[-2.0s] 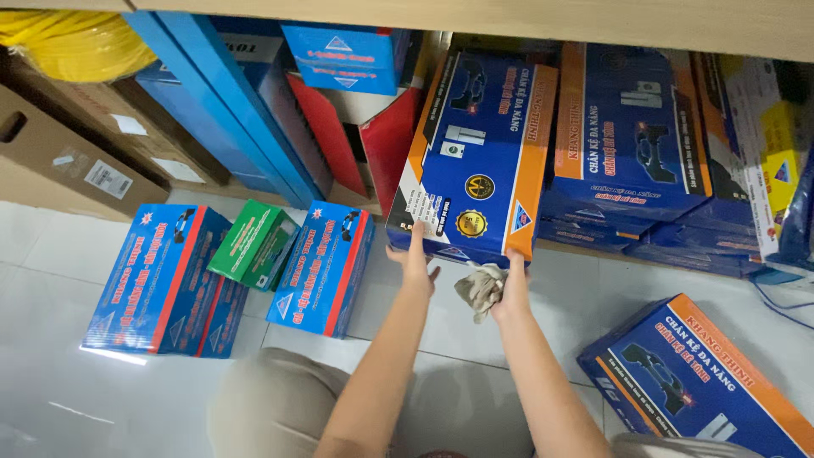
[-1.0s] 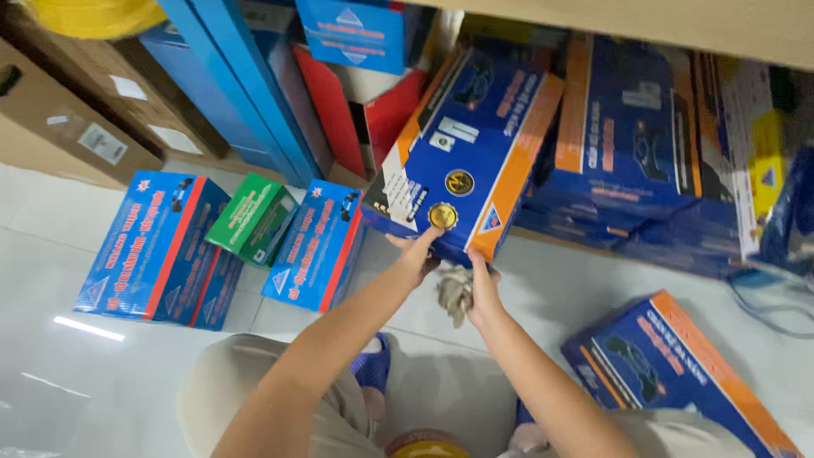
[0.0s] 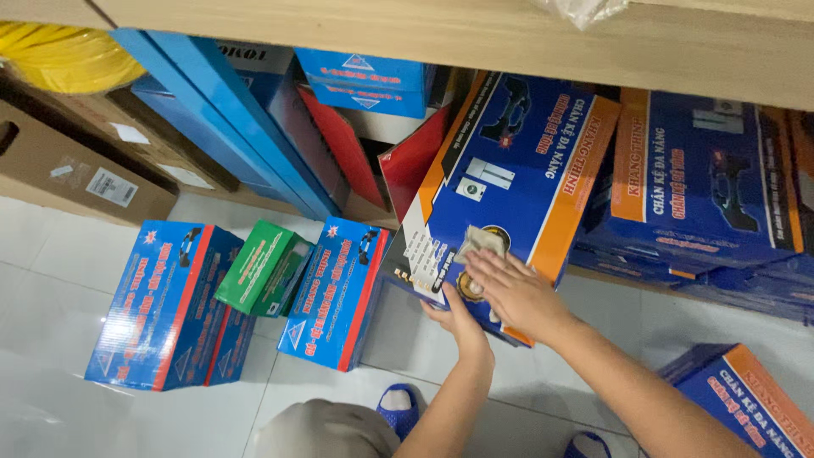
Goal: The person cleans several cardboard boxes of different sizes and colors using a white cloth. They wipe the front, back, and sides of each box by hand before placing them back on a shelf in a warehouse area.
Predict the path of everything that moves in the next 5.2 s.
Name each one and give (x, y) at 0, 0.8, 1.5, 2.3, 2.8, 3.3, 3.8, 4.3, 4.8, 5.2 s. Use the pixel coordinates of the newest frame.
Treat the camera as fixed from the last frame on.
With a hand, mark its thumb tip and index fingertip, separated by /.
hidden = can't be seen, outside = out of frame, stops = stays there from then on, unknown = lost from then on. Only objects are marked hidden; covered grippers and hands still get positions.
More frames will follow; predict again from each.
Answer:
crumpled white cloth: (483, 246) (432, 250) (572, 153) (441, 227) (432, 218) (422, 209) (482, 197) (465, 258) (562, 223) (563, 237)
left hand: (446, 284)/(422, 298) (452, 285)/(403, 293) (438, 288)/(470, 254) (439, 316)/(448, 231) (441, 316)/(439, 225) (431, 313)/(458, 241) (441, 304)/(455, 244) (440, 302)/(454, 245) (452, 282)/(423, 203) (435, 205)/(439, 216)
right hand: (481, 298)/(465, 265) (452, 279)/(428, 253) (551, 180)/(569, 149) (448, 267)/(439, 236) (538, 118)/(548, 99) (424, 251)/(412, 221) (478, 245)/(469, 197) (469, 301)/(455, 276) (563, 215)/(600, 197) (553, 226)/(590, 217)

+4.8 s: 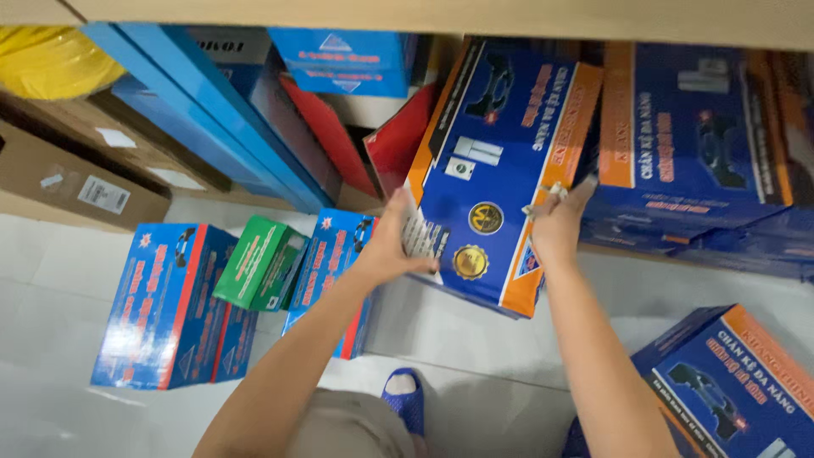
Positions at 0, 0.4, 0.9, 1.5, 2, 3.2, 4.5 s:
dark blue and orange cardboard box: (502, 172) (496, 181) (495, 190) (498, 188) (502, 199) (511, 283) (496, 286)
crumpled white cloth: (549, 200) (551, 214) (550, 238) (544, 256) (538, 276) (644, 298) (591, 236)
left hand: (438, 268)/(403, 188) (418, 190)/(424, 201) (418, 228)/(409, 223) (423, 232)/(413, 222) (433, 252)/(420, 232) (403, 251)/(390, 234) (409, 207)/(405, 181)
right hand: (549, 191)/(586, 171) (539, 204)/(578, 192) (537, 230)/(572, 204) (534, 244)/(572, 212) (533, 259)/(571, 230) (659, 270)/(634, 266) (588, 284)/(611, 226)

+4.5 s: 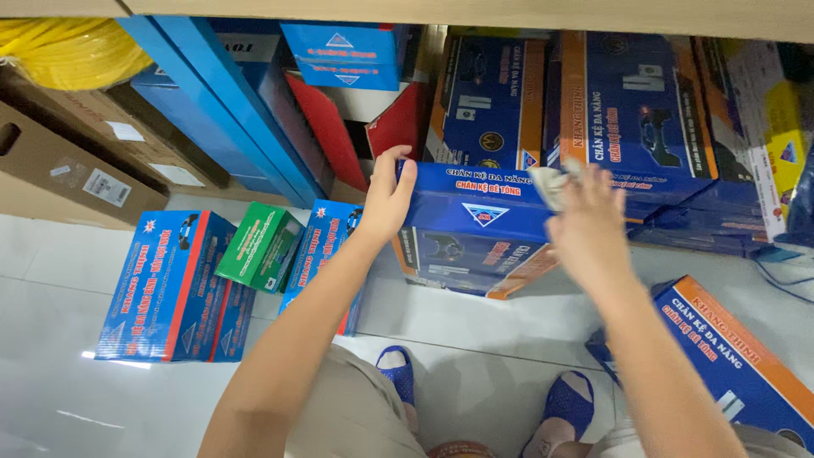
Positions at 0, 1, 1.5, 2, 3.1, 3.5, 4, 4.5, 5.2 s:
dark blue and orange cardboard box: (481, 229) (490, 228) (509, 238) (572, 261) (564, 306) (518, 286) (495, 342) (515, 366) (607, 356)
crumpled white cloth: (553, 184) (579, 187) (577, 184) (650, 253) (511, 197) (482, 198) (467, 264) (478, 268) (567, 262)
left hand: (410, 164)/(406, 147) (413, 163)/(401, 143) (447, 170)/(422, 155) (540, 192)/(513, 166) (530, 276)/(529, 241) (631, 386)/(647, 337) (567, 447)/(581, 430) (490, 371)/(442, 318) (545, 374)/(521, 277)
right hand: (554, 223)/(568, 175) (588, 208)/(585, 177) (600, 191)/(583, 182) (643, 246)/(643, 250) (498, 233)/(478, 200) (465, 230)/(458, 207) (449, 292)/(452, 256) (457, 296)/(459, 264) (549, 295)/(522, 264)

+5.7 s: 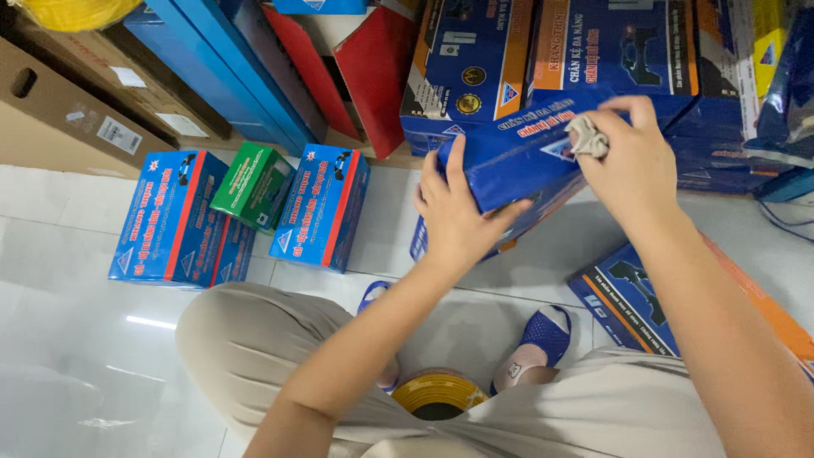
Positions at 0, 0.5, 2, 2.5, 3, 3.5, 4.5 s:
dark blue and orange cardboard box: (521, 172) (566, 187) (529, 171) (513, 121) (501, 109) stops
crumpled white cloth: (585, 137) (616, 134) (635, 173) (604, 115) (547, 96) (473, 113) (533, 158)
left hand: (531, 212)/(464, 139) (542, 238)/(540, 160) (502, 209)/(489, 113) (491, 117)/(483, 38) (440, 44)/(451, 33) (412, 37)/(444, 37) (408, 33)/(442, 31)
right hand: (578, 146)/(583, 124) (588, 148)/(586, 110) (608, 183)/(628, 131) (590, 108)/(619, 86) (541, 101)/(564, 78) (460, 135)/(449, 115) (527, 149)/(564, 146)

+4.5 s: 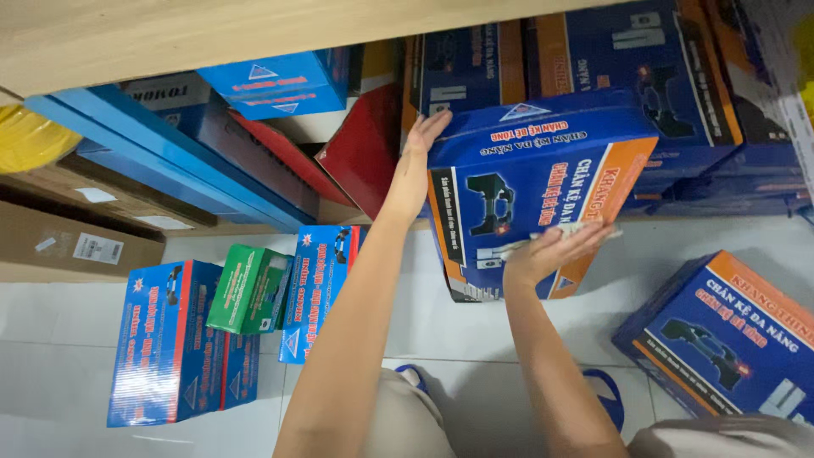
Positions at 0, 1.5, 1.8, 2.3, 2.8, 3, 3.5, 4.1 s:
dark blue and orange cardboard box: (534, 193) (541, 199) (541, 203) (517, 217) (454, 231) (422, 250) (411, 260) (398, 247)
crumpled white cloth: (572, 234) (478, 253) (603, 215) (573, 285) (560, 268) (539, 239) (365, 192) (473, 206)
left hand: (413, 131)/(448, 113) (424, 137)/(456, 121) (526, 168)/(482, 97) (561, 230)/(574, 141) (448, 276)/(443, 184) (369, 298)/(345, 200) (328, 297)/(301, 208) (318, 268)/(276, 198)
right hand: (563, 225)/(608, 218) (482, 276)/(468, 262) (566, 231)/(578, 219) (591, 274)/(591, 269) (568, 255)/(559, 254) (535, 242)/(531, 241) (366, 242)/(352, 207) (468, 214)/(469, 206)

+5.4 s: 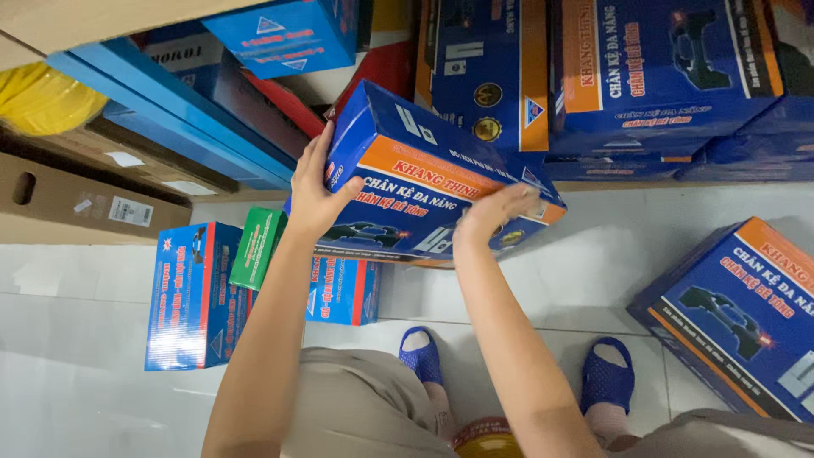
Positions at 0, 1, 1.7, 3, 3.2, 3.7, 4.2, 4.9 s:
dark blue and orange cardboard box: (426, 184) (432, 183) (505, 172) (557, 179) (548, 184) (528, 172) (525, 177) (511, 185)
crumpled white cloth: (528, 204) (413, 255) (592, 225) (420, 156) (450, 153) (455, 207) (460, 235) (415, 194)
left hand: (365, 183)/(327, 125) (421, 169)/(373, 107) (547, 177)/(505, 80) (410, 159)/(397, 127) (441, 183)/(444, 147) (458, 220)/(464, 209) (464, 235)/(481, 235) (416, 199)/(415, 192)
right hand: (524, 194)/(532, 194) (440, 244)/(432, 237) (612, 211)/(604, 199) (513, 125)/(540, 100) (508, 130)/(535, 111) (524, 130)/(542, 116) (521, 131)/(537, 118) (513, 119)/(533, 102)

